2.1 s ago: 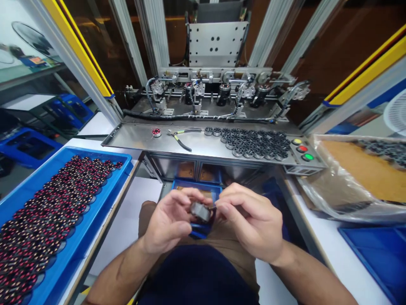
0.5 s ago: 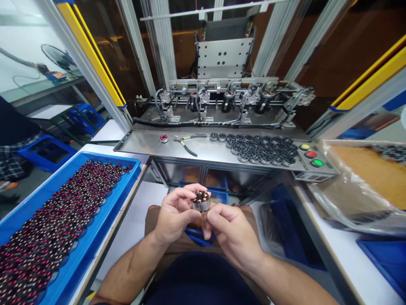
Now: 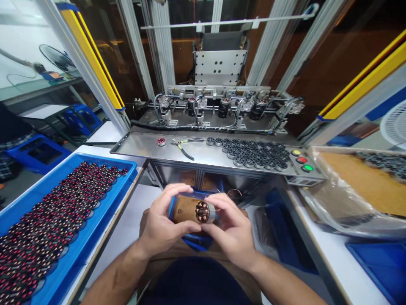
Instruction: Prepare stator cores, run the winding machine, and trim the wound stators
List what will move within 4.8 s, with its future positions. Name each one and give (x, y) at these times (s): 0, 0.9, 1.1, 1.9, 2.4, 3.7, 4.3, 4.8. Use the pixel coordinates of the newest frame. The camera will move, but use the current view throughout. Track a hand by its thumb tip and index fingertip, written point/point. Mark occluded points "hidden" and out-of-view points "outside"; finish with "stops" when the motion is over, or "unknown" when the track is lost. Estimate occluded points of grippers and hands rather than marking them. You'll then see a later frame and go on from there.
copper-wound stator: (205, 212) (199, 213) (200, 215) (196, 225) (164, 210) (166, 199) (179, 204) (178, 205)
green-and-black wire cutters: (183, 146) (183, 146) (183, 146) (183, 146) (183, 146) (202, 229) (203, 235) (201, 235)
left hand: (203, 231)/(194, 191) (201, 225)/(202, 203) (196, 221)/(206, 206) (192, 233)/(204, 217) (167, 222)/(164, 200) (170, 209)/(164, 190) (182, 214)/(178, 195) (183, 214)/(179, 195)
right hand: (202, 222)/(203, 204) (217, 213)/(218, 221) (219, 223)/(221, 221) (208, 239)/(202, 238) (188, 164)/(189, 150) (204, 248)/(197, 221) (207, 255)/(194, 218) (206, 250)/(193, 221)

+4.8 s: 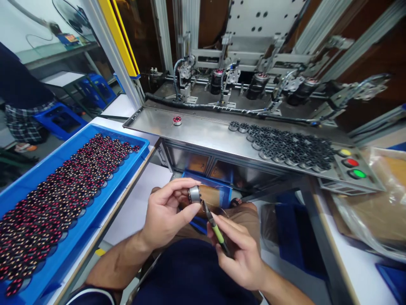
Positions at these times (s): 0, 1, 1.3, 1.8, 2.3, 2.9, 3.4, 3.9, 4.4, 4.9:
copper-wound stator: (195, 195) (196, 204) (199, 207) (199, 207) (199, 206) (198, 205) (198, 206) (196, 203) (186, 200) (169, 197)
green-and-black wire cutters: (216, 230) (217, 231) (217, 230) (222, 219) (233, 239) (226, 242) (224, 239) (233, 229) (240, 229) (237, 192)
left hand: (199, 206)/(197, 185) (194, 211)/(198, 199) (196, 217)/(200, 205) (196, 220)/(200, 208) (195, 214)/(202, 202) (191, 210)/(197, 202) (190, 211)/(194, 201) (189, 209)/(197, 204) (188, 213)/(178, 185) (162, 206)/(166, 169)
right hand: (218, 245)/(210, 215) (220, 246)/(211, 214) (219, 245)/(212, 208) (220, 234)/(217, 205) (239, 265)/(227, 224) (240, 284)/(228, 231) (236, 278)/(226, 227) (238, 264)/(227, 218) (245, 260)/(232, 217) unknown

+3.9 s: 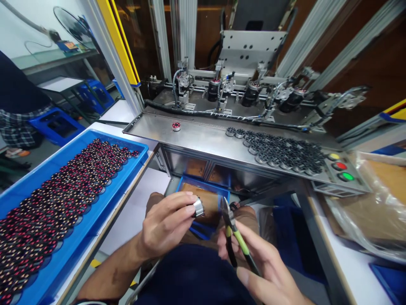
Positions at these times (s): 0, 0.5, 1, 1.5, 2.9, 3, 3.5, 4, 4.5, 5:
copper-wound stator: (197, 208) (188, 204) (170, 202) (107, 189) hidden hidden hidden hidden hidden hidden
red-wound stator: (176, 126) (176, 126) (176, 126) (176, 126) (174, 125) (175, 126) (189, 202) (199, 208) (203, 205) (203, 212)
green-and-black wire cutters: (233, 232) (239, 231) (237, 196) (236, 171) (198, 131) (199, 132) stops
left hand: (190, 213)/(199, 208) (190, 217)/(180, 190) (164, 211)/(167, 174) (114, 193)/(105, 172) (182, 122)/(181, 117) (183, 131)/(180, 115) (189, 210)/(179, 189) (207, 225)/(192, 180) (209, 218)/(193, 177) (212, 229)/(204, 185)

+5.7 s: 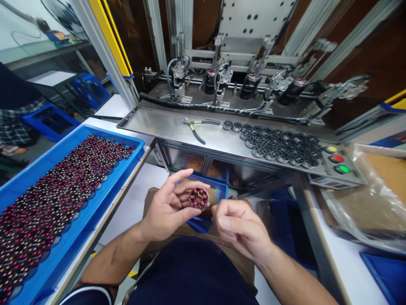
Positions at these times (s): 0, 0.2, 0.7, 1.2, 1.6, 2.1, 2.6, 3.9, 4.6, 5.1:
red-wound stator: (199, 197) (197, 196) (201, 202) (200, 203) (201, 205) (199, 209) (200, 210) (200, 212) (205, 223) (209, 223)
left hand: (200, 213)/(192, 172) (197, 210)/(199, 183) (198, 215)/(199, 182) (211, 220)/(203, 191) (204, 213)/(205, 193) (202, 215)/(206, 197) (203, 218)/(207, 196) (204, 226)/(210, 201) (212, 238)/(217, 212) (215, 243)/(219, 215)
right hand: (217, 219)/(223, 228) (213, 226)/(219, 234) (211, 205)/(214, 215) (213, 211)/(215, 218) (213, 207)/(217, 207) (218, 202)/(217, 203) (219, 202)/(217, 204) (216, 217)/(213, 213) (217, 248)/(215, 223) (223, 238)/(218, 241)

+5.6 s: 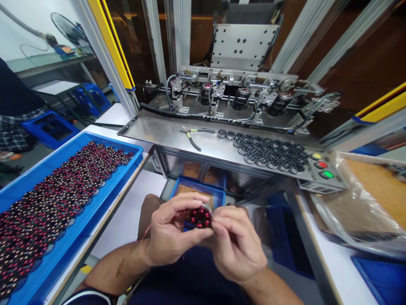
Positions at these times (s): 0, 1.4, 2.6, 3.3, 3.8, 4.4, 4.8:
red-wound stator: (201, 217) (205, 215) (205, 218) (207, 223) (208, 221) (209, 219) (209, 215)
left hand: (209, 234)/(202, 205) (195, 228)/(197, 195) (211, 242)/(204, 207) (205, 245)/(204, 213) (206, 224)/(208, 214) (206, 223)/(209, 212) (207, 245)/(202, 210)
right hand: (217, 221)/(213, 222) (218, 215)/(215, 220) (214, 210)/(213, 225) (218, 213)/(216, 224) (216, 231)/(216, 230) (219, 226)/(217, 220) (223, 218)/(220, 219)

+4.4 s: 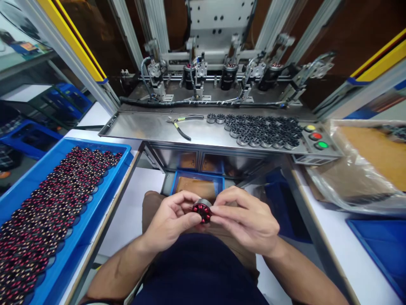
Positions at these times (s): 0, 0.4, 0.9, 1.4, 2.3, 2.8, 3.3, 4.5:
red-wound stator: (202, 211) (201, 208) (205, 215) (193, 227) (196, 206) (199, 212) (194, 196) (198, 205)
left hand: (199, 216)/(202, 203) (202, 238)/(193, 203) (198, 215)/(214, 219) (187, 199)/(207, 228) (193, 214)/(204, 197) (202, 229)/(199, 205) (193, 211)/(192, 189) (202, 217)/(201, 193)
right hand: (213, 216)/(210, 211) (216, 208)/(213, 210) (224, 217)/(213, 220) (218, 222)/(204, 227) (218, 205)/(212, 213) (220, 206)/(214, 211) (203, 210)/(206, 224) (206, 219)/(204, 200)

